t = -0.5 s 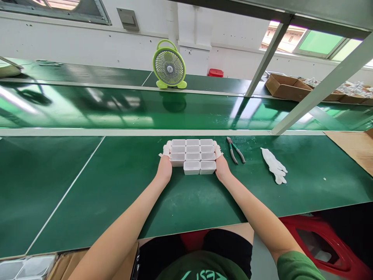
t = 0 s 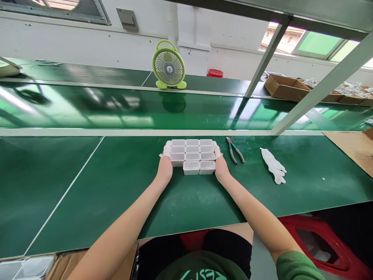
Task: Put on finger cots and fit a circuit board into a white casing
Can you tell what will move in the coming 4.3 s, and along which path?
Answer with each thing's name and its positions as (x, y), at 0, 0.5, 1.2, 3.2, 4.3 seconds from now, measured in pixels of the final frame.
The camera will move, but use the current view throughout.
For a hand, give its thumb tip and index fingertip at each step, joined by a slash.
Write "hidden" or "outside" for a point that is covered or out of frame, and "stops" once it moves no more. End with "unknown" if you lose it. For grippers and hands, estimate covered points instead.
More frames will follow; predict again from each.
left hand: (166, 143)/(177, 140) (190, 161)/(174, 135) (194, 172)/(183, 144) (163, 140)/(176, 138) (164, 141)/(177, 137)
right hand: (216, 143)/(207, 140) (211, 145)/(212, 138) (206, 174)/(209, 141) unknown

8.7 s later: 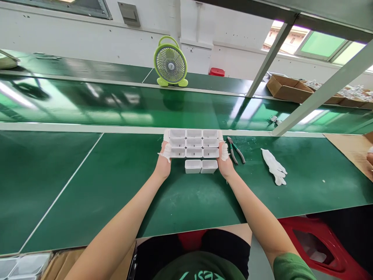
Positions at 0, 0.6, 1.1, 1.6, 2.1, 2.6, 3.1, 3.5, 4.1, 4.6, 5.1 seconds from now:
white plastic casing: (178, 152) (178, 155) (179, 156) (180, 156) (177, 159) (176, 159) (172, 159) (170, 152) (193, 170) (196, 181) (194, 182)
circuit board with wired white plug cover: (274, 121) (274, 121) (274, 121) (274, 121) (248, 118) (252, 119) (245, 145) (248, 137) hidden (216, 179) (215, 184)
right hand: (225, 142)/(209, 132) (217, 140)/(204, 139) (223, 140)/(213, 136) unknown

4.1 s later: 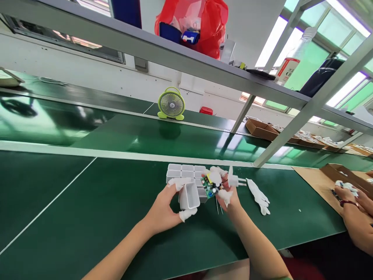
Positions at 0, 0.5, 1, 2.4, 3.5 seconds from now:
white plastic casing: (189, 197) (192, 207) (191, 208) (203, 231) (201, 235)
circuit board with wired white plug cover: (213, 184) (210, 204) (207, 209) (203, 222) (207, 231)
left hand: (190, 204)/(190, 181) (197, 216)/(198, 186) (197, 216)/(198, 184) (194, 239)/(198, 204) (192, 225)/(195, 229)
right hand: (221, 192)/(213, 171) (210, 228)/(213, 187) (203, 229)/(206, 188) (203, 237)/(205, 221) (196, 243)/(204, 220)

